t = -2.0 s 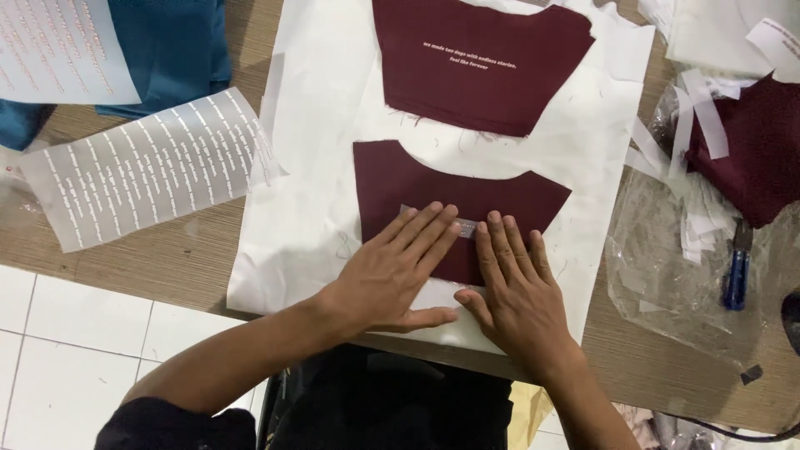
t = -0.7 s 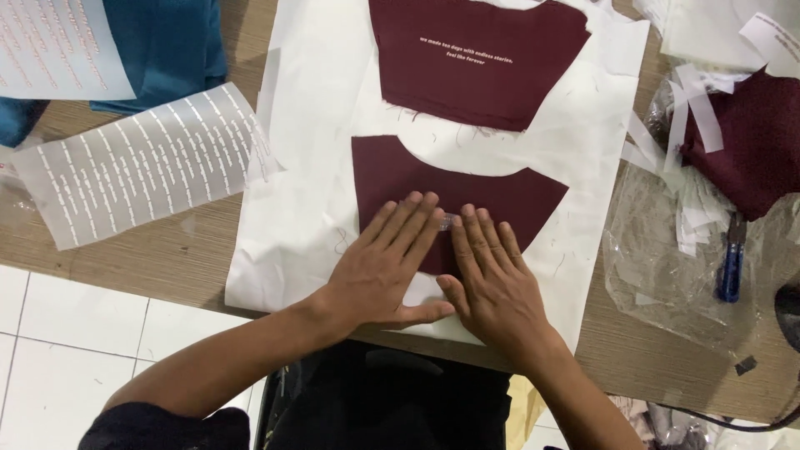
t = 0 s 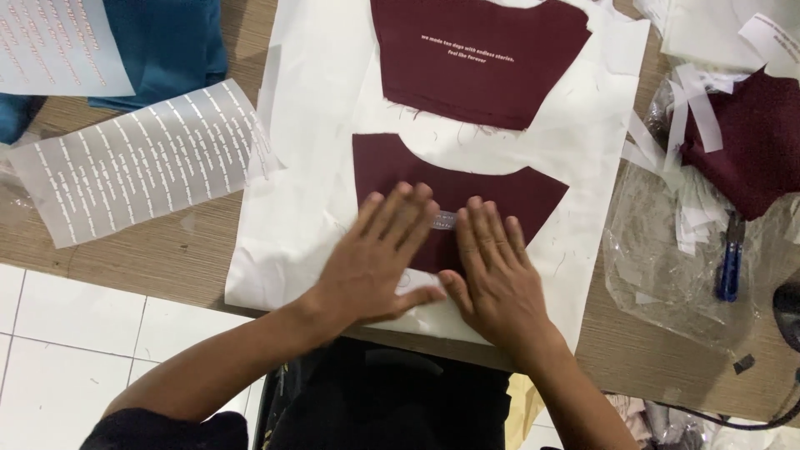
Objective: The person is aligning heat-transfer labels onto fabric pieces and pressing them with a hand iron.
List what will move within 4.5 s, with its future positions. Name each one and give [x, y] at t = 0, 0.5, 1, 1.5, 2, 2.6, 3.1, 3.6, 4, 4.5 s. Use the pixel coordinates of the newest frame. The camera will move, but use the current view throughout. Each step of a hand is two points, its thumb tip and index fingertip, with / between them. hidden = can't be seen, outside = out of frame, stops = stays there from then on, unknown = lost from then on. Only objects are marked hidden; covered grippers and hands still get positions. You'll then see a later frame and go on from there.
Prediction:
translucent transfer film strip: [445, 220] [445, 220] [445, 220] [445, 220] [445, 220] [445, 220] [432, 217] [436, 214] [468, 213] [520, 211]
left hand: [444, 299]/[433, 203] [444, 298]/[436, 207] [428, 290]/[414, 199] [432, 293]/[429, 209] [429, 292]/[428, 211] [391, 238]/[392, 177] [388, 239]/[389, 181] stops
right hand: [438, 271]/[460, 211] [431, 270]/[452, 213] [436, 268]/[462, 210] [425, 272]/[449, 212] [426, 271]/[447, 212] [425, 237]/[429, 209] [395, 216]/[403, 207] [421, 202]/[424, 203] [476, 197]/[473, 204] [556, 193]/[550, 196]

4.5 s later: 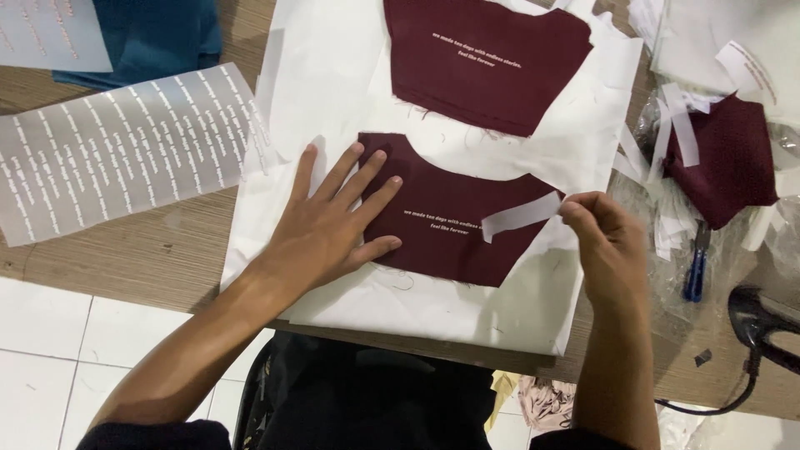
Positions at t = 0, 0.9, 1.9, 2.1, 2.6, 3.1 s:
translucent transfer film strip: [520, 216] outside stops
black and chrome hand iron: [765, 325] [765, 325] [727, 258] [553, 235] [467, 225] [464, 226]
left hand: [403, 242]/[396, 184] [397, 227]/[389, 148] [363, 219]/[345, 142] [356, 226]/[337, 140] [359, 240]/[335, 137] [359, 236]/[336, 136]
right hand: [567, 203]/[559, 205] [764, 370]/outside outside [604, 223]/[622, 262] [471, 211]/[513, 238] [467, 209]/[509, 229]

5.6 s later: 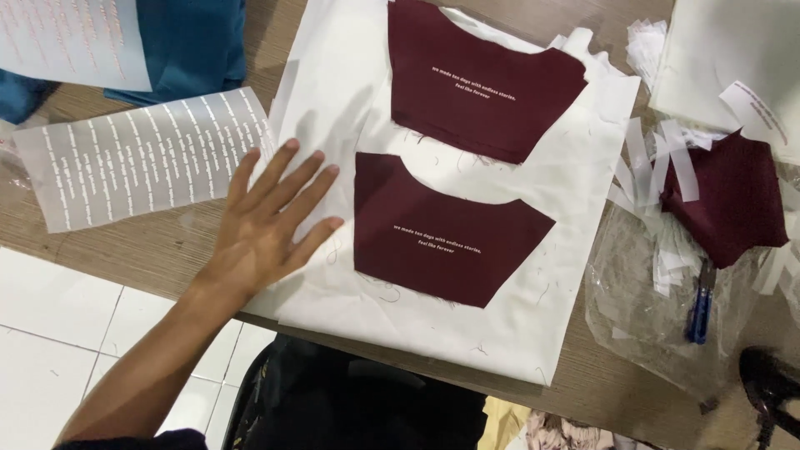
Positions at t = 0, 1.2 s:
maroon fabric piece: [444, 234] [452, 218]
left hand: [346, 221]/[347, 174] [382, 157]/[383, 146]

